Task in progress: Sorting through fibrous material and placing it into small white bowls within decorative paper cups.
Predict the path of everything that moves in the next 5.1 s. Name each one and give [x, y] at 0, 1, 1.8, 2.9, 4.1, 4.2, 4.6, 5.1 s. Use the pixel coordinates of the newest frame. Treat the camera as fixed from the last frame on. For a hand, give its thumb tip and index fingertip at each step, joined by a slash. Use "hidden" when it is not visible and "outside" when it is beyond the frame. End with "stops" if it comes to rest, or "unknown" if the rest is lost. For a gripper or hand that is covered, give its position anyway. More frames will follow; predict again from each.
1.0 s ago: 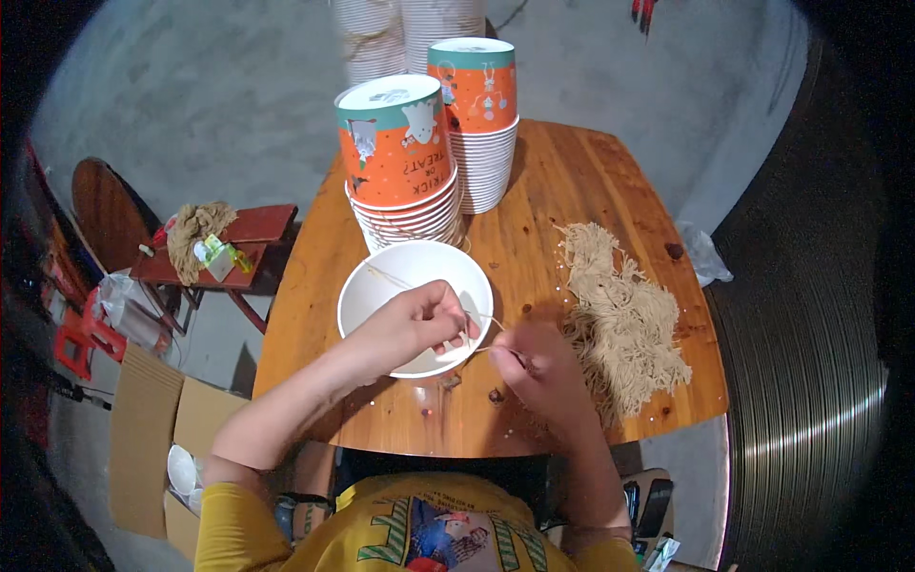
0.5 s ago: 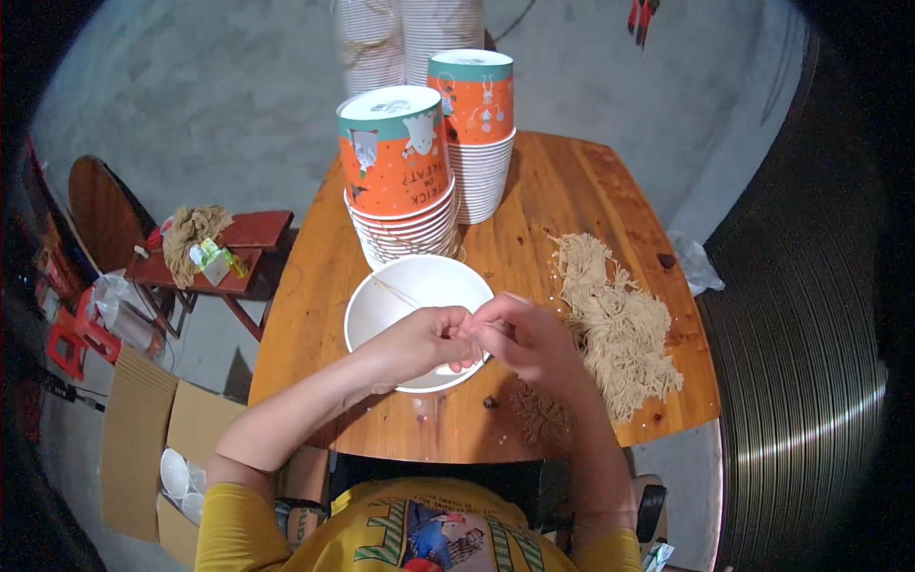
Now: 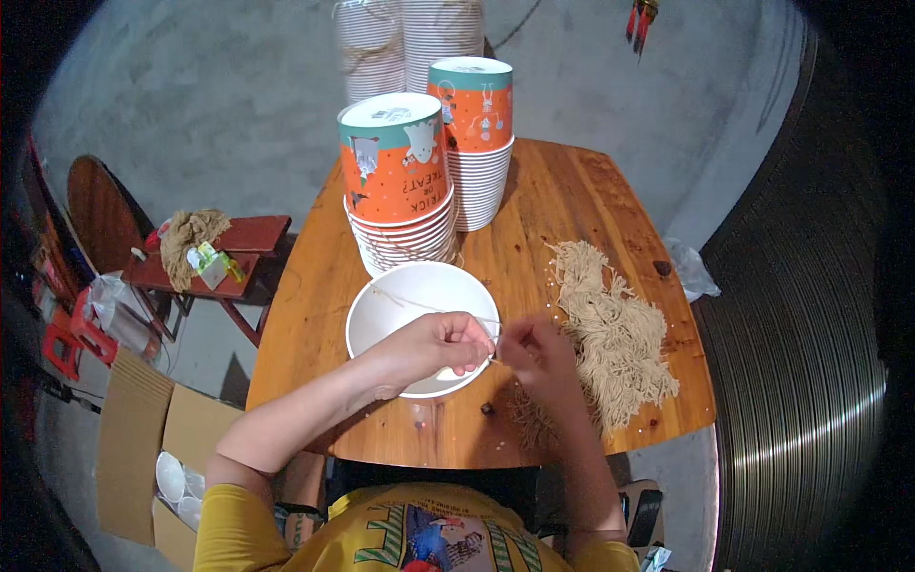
paper bucket with white interior: [423, 327] [428, 331] [428, 334] [430, 334] [436, 333] [440, 332] [444, 332] [451, 331]
piece of tan twine: [482, 329] [482, 359] [482, 355] [491, 360] [484, 337] [484, 335] [514, 342] [514, 359]
left hand: [487, 356]/[488, 354] [480, 357]/[485, 349] [484, 355]/[486, 346] [483, 357]/[490, 355] [499, 354]/[507, 352] [503, 352]/[509, 351] [507, 353]/[511, 350] [513, 352]/[516, 345]
right hand: [500, 348]/[504, 340] [485, 369]/[486, 365] [497, 370]/[492, 358] [509, 378]/[512, 371] [498, 341]/[497, 331] [498, 335]/[497, 328] [524, 356]/[532, 347] [515, 368]/[523, 366]

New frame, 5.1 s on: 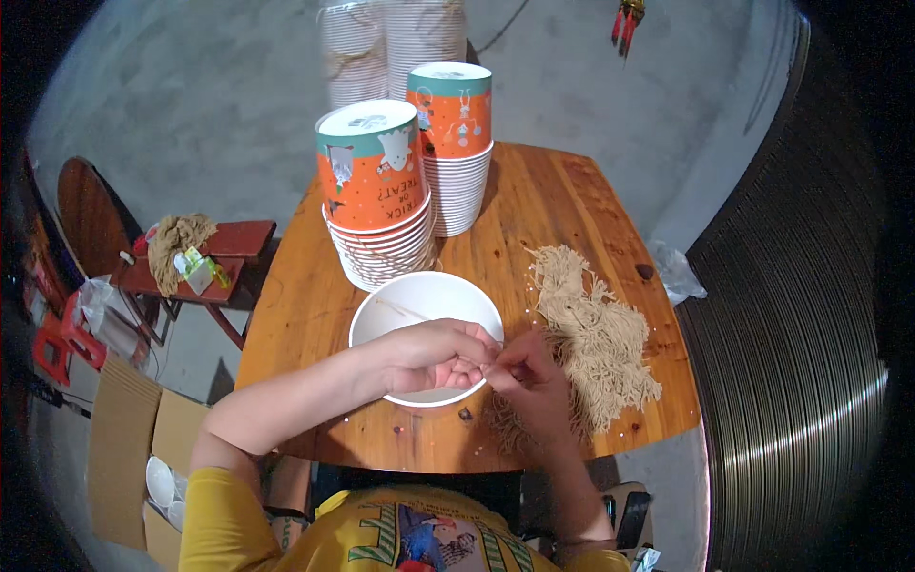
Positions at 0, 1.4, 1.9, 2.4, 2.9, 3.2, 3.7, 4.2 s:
piece of tan twine: [489, 365] [506, 352] stops
left hand: [489, 358]/[492, 351] [497, 358]/[500, 346] [498, 371]/[497, 341] [493, 371]/[491, 366] [494, 367]/[490, 363] [497, 366]/[495, 358] [500, 365]/[505, 338] [501, 363]/[498, 335]
right hand: [491, 374]/[499, 372] [508, 369]/[513, 360] [509, 368]/[518, 360] [503, 369]/[516, 360] [508, 372]/[519, 362] [508, 375]/[517, 364] [516, 361]/[517, 358] [510, 372]/[520, 363]

